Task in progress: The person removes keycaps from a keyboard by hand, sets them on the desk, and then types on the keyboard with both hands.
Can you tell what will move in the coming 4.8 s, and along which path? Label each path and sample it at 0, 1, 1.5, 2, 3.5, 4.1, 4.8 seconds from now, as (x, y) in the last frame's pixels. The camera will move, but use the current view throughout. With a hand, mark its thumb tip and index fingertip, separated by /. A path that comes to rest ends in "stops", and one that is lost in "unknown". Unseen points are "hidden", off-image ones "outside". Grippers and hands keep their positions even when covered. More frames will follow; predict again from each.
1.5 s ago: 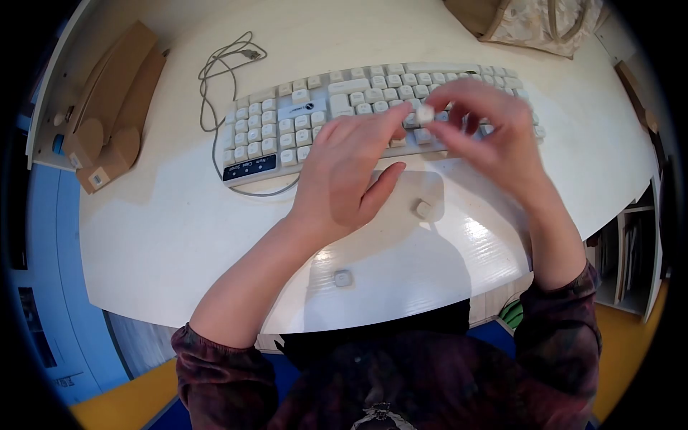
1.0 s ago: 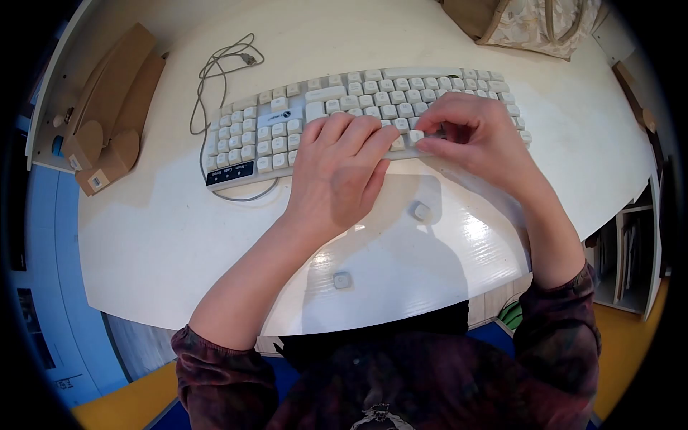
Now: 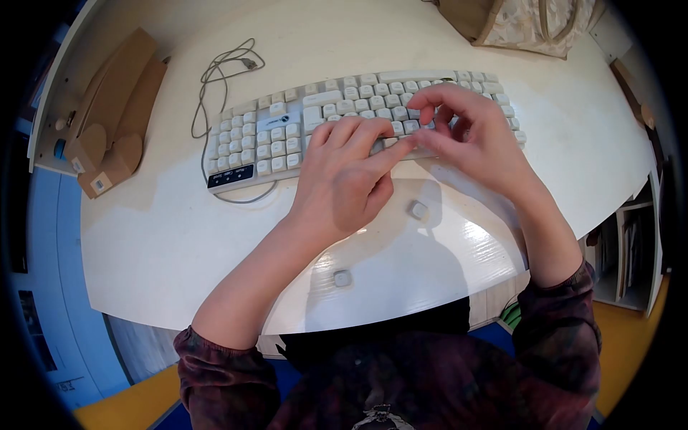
white keycap: (342, 278) (379, 233) (406, 158) (405, 155) (429, 138) stops
left hand: (378, 173)/(405, 144) (382, 172)/(410, 147) (394, 170)/(390, 162) (395, 164)/(390, 157) (399, 186)/(421, 145) (403, 190)/(427, 143) (404, 190)/(423, 139)
right hand: (418, 136)/(414, 113) (388, 246)/(372, 223) (410, 170)/(398, 144) (406, 167)/(401, 142) (436, 147)/(438, 133) (434, 146)/(437, 132) (436, 144)/(442, 136)

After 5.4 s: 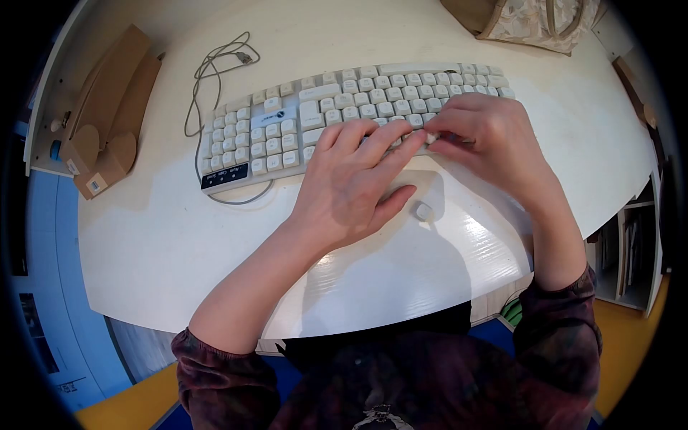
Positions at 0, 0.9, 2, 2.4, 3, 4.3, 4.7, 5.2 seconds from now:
white keycap: (424, 212) (424, 212) (434, 211) (437, 156) (422, 166) (442, 143) stops
left hand: (401, 189)/(420, 136) (401, 189)/(424, 139) (401, 172)/(414, 144) (406, 175)/(414, 138) (413, 174)/(421, 154) (420, 192)/(434, 141) (419, 193)/(435, 145) (413, 193)/(430, 142)
right hand: (441, 143)/(435, 127) (434, 142)/(437, 132) (448, 217)/(434, 202) (439, 147)/(432, 151) (428, 167)/(414, 169) (444, 148)/(448, 137) (447, 148)/(445, 133) (444, 149)/(443, 134)

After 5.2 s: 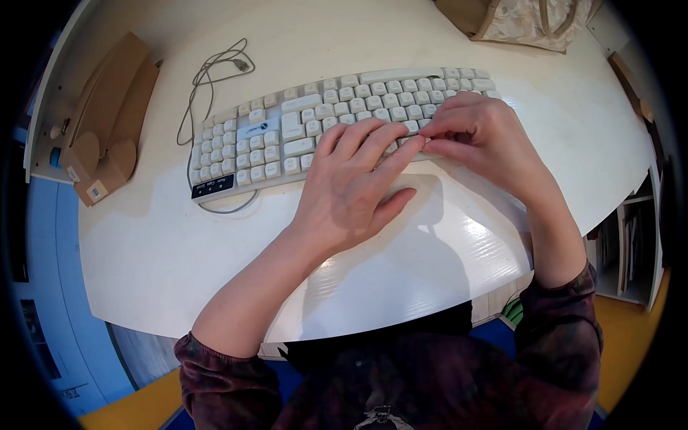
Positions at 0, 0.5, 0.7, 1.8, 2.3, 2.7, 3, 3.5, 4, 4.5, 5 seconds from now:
white computer keyboard: (354, 126) (354, 126) (354, 126) (354, 126) (354, 126) (354, 126) (354, 126) (354, 126) (354, 126) (351, 131) (370, 131)
left hand: (402, 191)/(417, 139) (405, 189)/(416, 138) (405, 191)/(412, 140) (397, 188)/(414, 144) (396, 189)/(418, 145) (394, 189)/(417, 144) (393, 189)/(416, 143) (393, 187)/(415, 146) (392, 185)/(413, 150) (395, 183)/(414, 154) (427, 182)/(424, 158)
right hand: (432, 146)/(431, 131) (433, 147)/(432, 131) (432, 147)/(433, 136) (430, 150)/(423, 137) (425, 150)/(427, 139) (426, 149)/(428, 137) (424, 149)/(425, 136) (425, 151)/(426, 142) (456, 69)/(449, 69) (467, 59)/(449, 63) (456, 77)/(445, 80)

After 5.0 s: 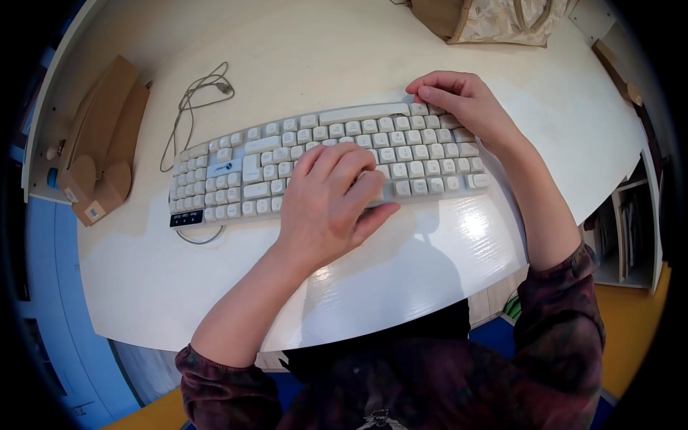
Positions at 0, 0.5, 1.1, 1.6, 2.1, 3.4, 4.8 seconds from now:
left hand: (384, 204)/(375, 184) (375, 206)/(369, 202) (390, 209)/(375, 186) (389, 218)/(382, 204) (393, 221)/(382, 210) (423, 199)/(404, 162) (440, 184)/(446, 143)
right hand: (416, 92)/(406, 94) (412, 101)/(402, 102) (411, 110)/(402, 110) (411, 116)/(401, 114) (408, 117)/(399, 115) (414, 99)/(407, 98) (427, 94)/(418, 93)

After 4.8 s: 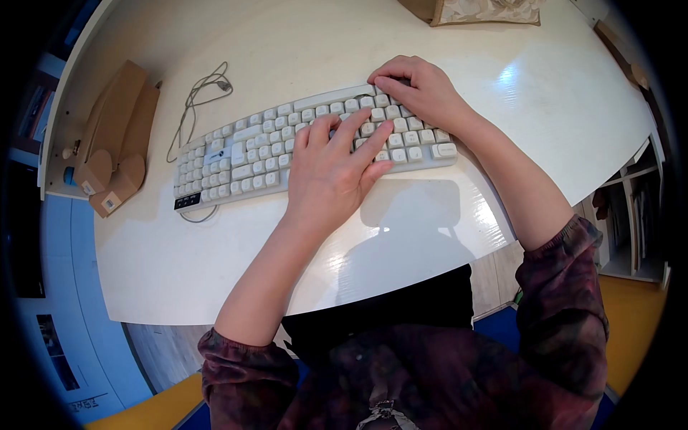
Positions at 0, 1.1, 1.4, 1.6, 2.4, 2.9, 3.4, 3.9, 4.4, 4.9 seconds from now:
left hand: (385, 162)/(389, 126) (406, 154)/(413, 122) (405, 154)/(417, 127) (405, 156)/(420, 130) (406, 158)/(418, 128) (409, 157)/(403, 137) (416, 158)/(410, 135) (430, 157)/(428, 116) stops
right hand: (376, 82)/(372, 81) (395, 49)/(384, 69) (413, 33)/(392, 56) (414, 34)/(393, 57) (408, 42)/(392, 66) (406, 45)/(392, 68) (403, 47)/(391, 71) (401, 52)/(391, 77) (401, 53)/(394, 75) (393, 89)/(388, 76)

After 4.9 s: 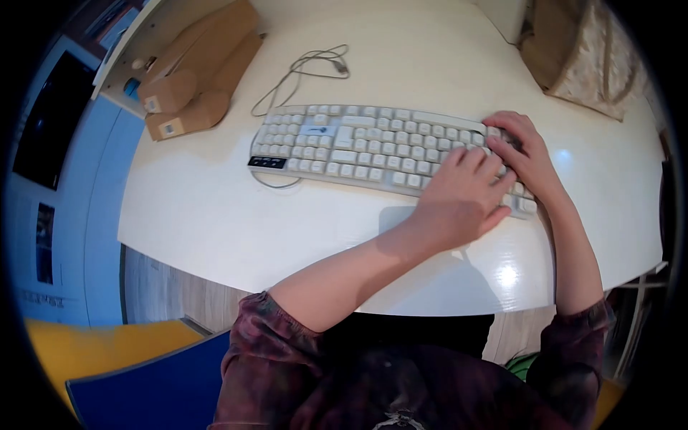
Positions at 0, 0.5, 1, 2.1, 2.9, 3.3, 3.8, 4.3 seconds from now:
white computer keyboard: (392, 150) (392, 150) (392, 150) (392, 150) (392, 150) (392, 150) (393, 132) (370, 138)
left hand: (500, 211)/(509, 178) (493, 211)/(508, 182) (410, 181)/(409, 136) (389, 153)/(389, 138) (386, 154)/(385, 142) (386, 154)/(386, 141) (434, 171)/(430, 119) (444, 189)/(447, 142)
right hand: (490, 141)/(488, 127) (493, 141)/(488, 118) (500, 125)/(496, 106) (457, 162)/(459, 153) (457, 164)/(456, 150) (477, 128)/(471, 122) (509, 113)/(495, 117) (518, 118)/(496, 119)

